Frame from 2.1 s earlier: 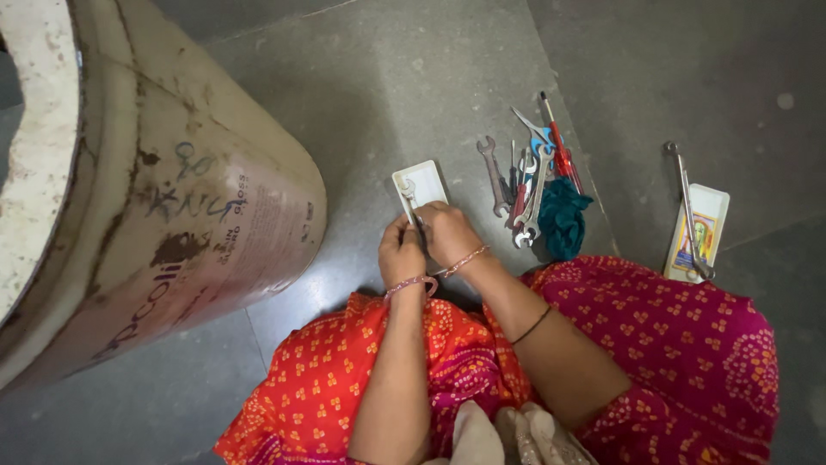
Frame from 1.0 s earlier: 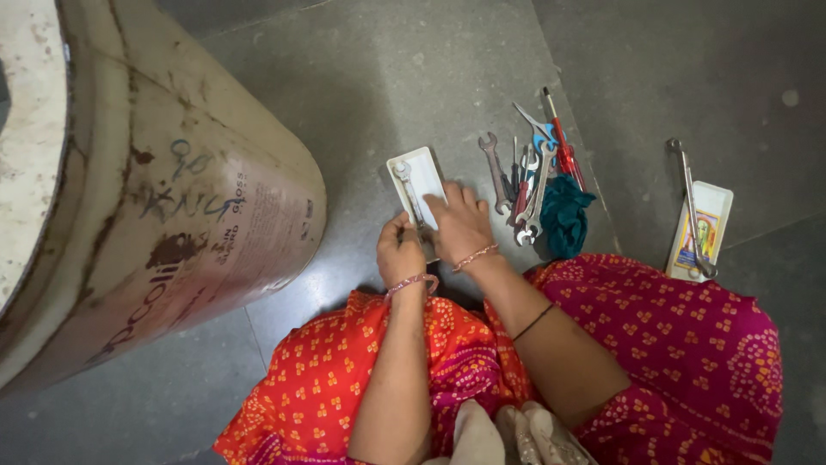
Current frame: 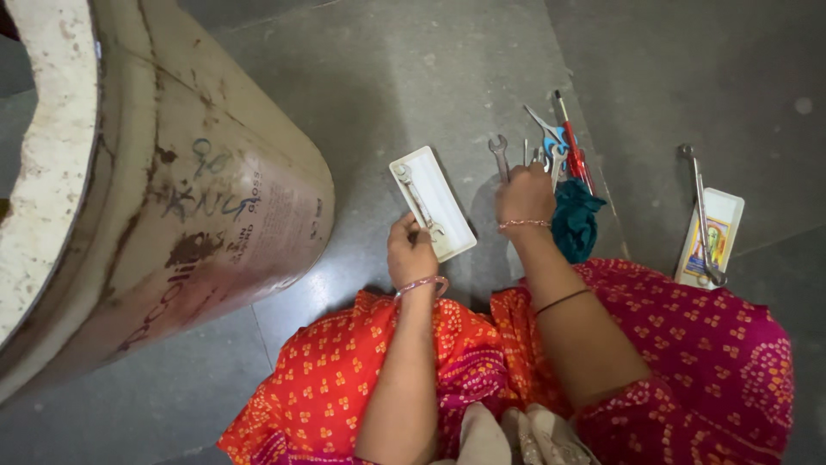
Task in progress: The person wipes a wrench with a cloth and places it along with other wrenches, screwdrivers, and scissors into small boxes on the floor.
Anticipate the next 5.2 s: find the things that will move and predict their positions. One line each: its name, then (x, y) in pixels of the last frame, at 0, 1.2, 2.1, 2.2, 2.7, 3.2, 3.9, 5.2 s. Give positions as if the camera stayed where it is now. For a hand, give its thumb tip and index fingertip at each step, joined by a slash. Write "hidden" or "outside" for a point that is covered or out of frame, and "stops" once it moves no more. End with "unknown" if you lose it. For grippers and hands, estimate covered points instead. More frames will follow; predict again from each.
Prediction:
white plastic box: (434, 205) (437, 201) (463, 205) stops
dark rusty wrench: (503, 171) (449, 200) (449, 206) (448, 206) (451, 201) (450, 193) (464, 193) (464, 193)
large silver wrench: (547, 193) (547, 193) (547, 193) (547, 193) (547, 193) (547, 193) (542, 197) (464, 211)
left hand: (423, 230)/(413, 214) (439, 240)/(421, 217) (439, 240)/(421, 212) (438, 240)/(421, 212) (439, 240)/(422, 211) (438, 241)/(421, 211) (445, 243)/(438, 225) (448, 241)/(439, 225)
right hand: (505, 185)/(513, 179) (451, 219)/(457, 215) (464, 245)/(453, 204) (464, 241)/(453, 207) (469, 231)/(459, 204) (463, 225)/(457, 202) (555, 174)/(559, 177) (468, 207)/(466, 203)

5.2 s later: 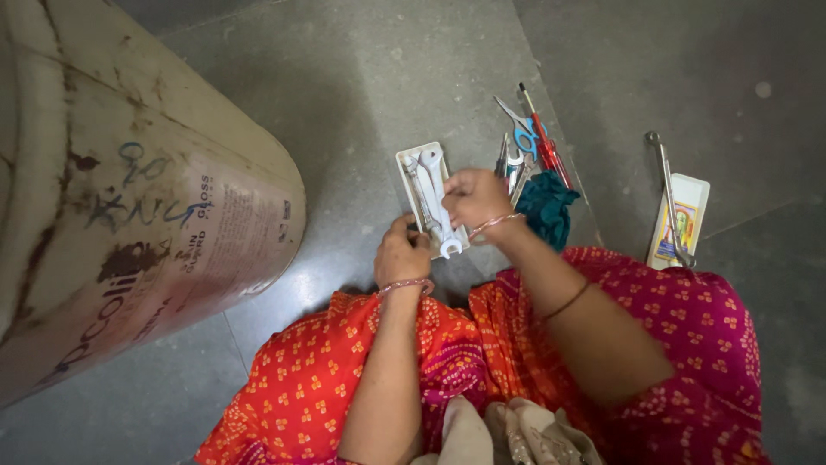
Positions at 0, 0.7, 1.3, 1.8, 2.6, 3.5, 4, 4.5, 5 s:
large silver wrench: (440, 204) (421, 195) (423, 197) stops
steel open-ended wrench: hidden (517, 198) (517, 198) (517, 198) (516, 203) (442, 193) (437, 200) stops
right hand: (443, 200)/(441, 196) (429, 203)/(429, 196) (429, 205)/(432, 203) (428, 209)/(432, 204) (522, 177)/(536, 178) (447, 202)/(441, 185) (442, 204)/(441, 189) (444, 196)/(446, 193) (433, 225)/(443, 208)

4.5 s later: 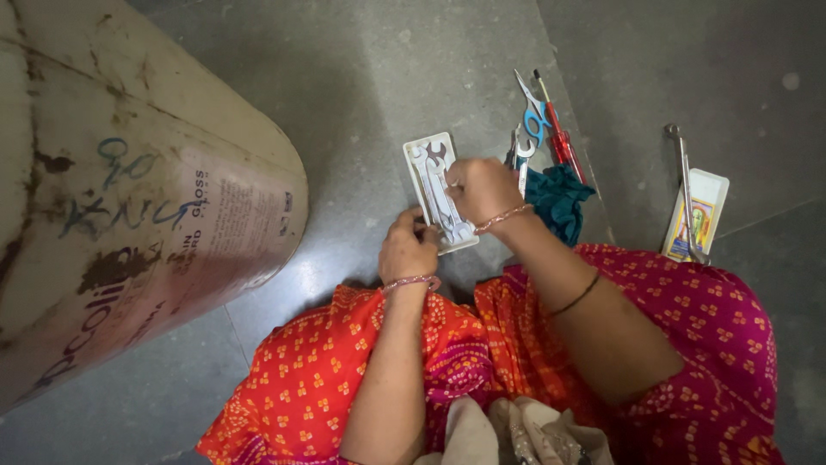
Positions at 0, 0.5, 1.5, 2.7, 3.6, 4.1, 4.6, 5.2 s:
steel open-ended wrench: (447, 199) (444, 195) (443, 196) (445, 186) (458, 181) stops
right hand: (450, 189)/(452, 185) (438, 218)/(449, 201) (453, 200)/(446, 182) (456, 207)/(454, 190) (536, 139)/(537, 118) (522, 186)/(526, 181) (515, 184)/(526, 176) (461, 180)/(473, 189)

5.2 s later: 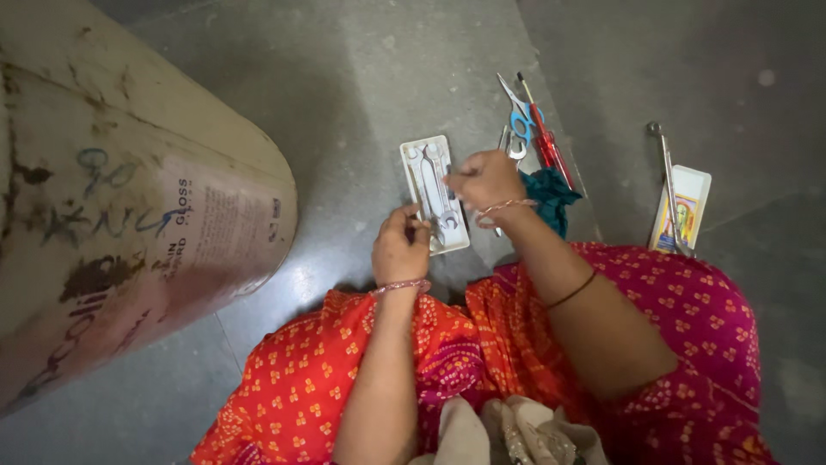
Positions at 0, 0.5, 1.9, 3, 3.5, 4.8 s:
small black screwdriver: (460, 189) (432, 195) stops
small black screwdriver: (502, 142) (502, 142) (480, 159) (435, 192) stops
right hand: (448, 182)/(460, 191) (436, 187)/(445, 186) (490, 172)/(498, 170) (439, 203)/(439, 197) (439, 204)/(432, 195) (438, 220)/(434, 189)

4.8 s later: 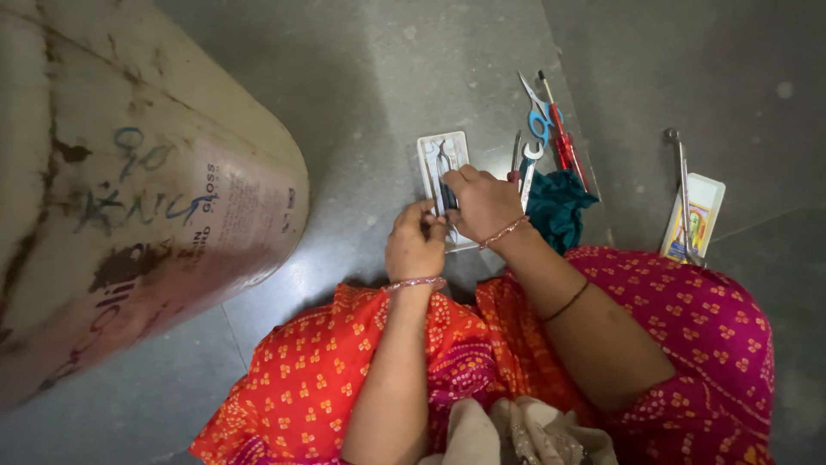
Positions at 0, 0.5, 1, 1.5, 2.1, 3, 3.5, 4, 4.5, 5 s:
small red-handled screwdriver: (514, 174) (514, 174) (514, 174) (513, 177) (453, 193) stops
shiny chrome wrench: (527, 185) (527, 185) (527, 185) (527, 185) (527, 185) (527, 185) (522, 188) (515, 187) (518, 165) (444, 192)
right hand: (451, 216)/(448, 185) (450, 217)/(449, 189) (565, 139)/(566, 120) (507, 182)/(509, 180) (449, 224)/(447, 213) (536, 148)/(535, 142) (514, 189)/(516, 189) (499, 185)/(507, 184) (509, 167)/(516, 169) (444, 197)/(444, 187)

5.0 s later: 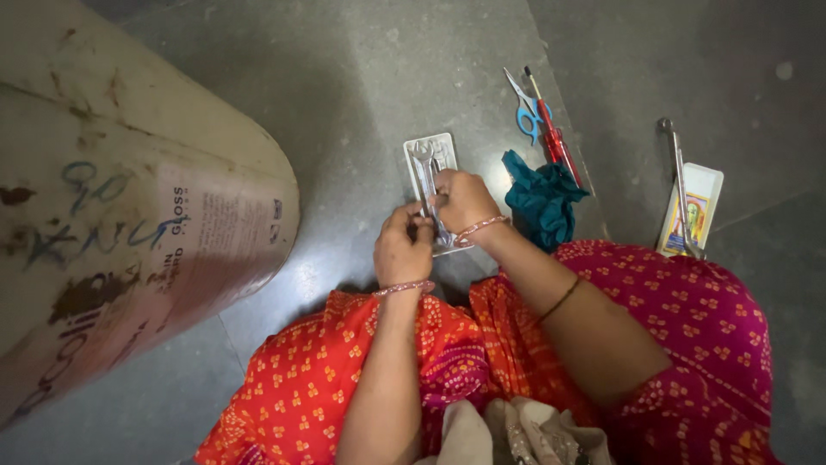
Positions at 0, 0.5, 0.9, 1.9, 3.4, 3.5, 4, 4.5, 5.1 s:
shiny chrome wrench: (434, 194) (433, 193) (431, 196) (433, 189) (454, 188) stops
left hand: (423, 223)/(419, 206) (423, 223)/(417, 206) (424, 224)/(418, 206) (416, 218)/(413, 204) (409, 208)/(406, 197) (409, 209)/(407, 198) (410, 210)/(409, 199) (409, 209)/(408, 200) (427, 230)/(414, 204)
right hand: (436, 198)/(436, 188) (441, 195)/(435, 184) (447, 188)/(445, 180) (430, 212)/(447, 204) (451, 188)/(450, 169) (450, 191)/(448, 171) (432, 195)/(435, 181) (458, 181)/(448, 181) (437, 215)/(441, 195)

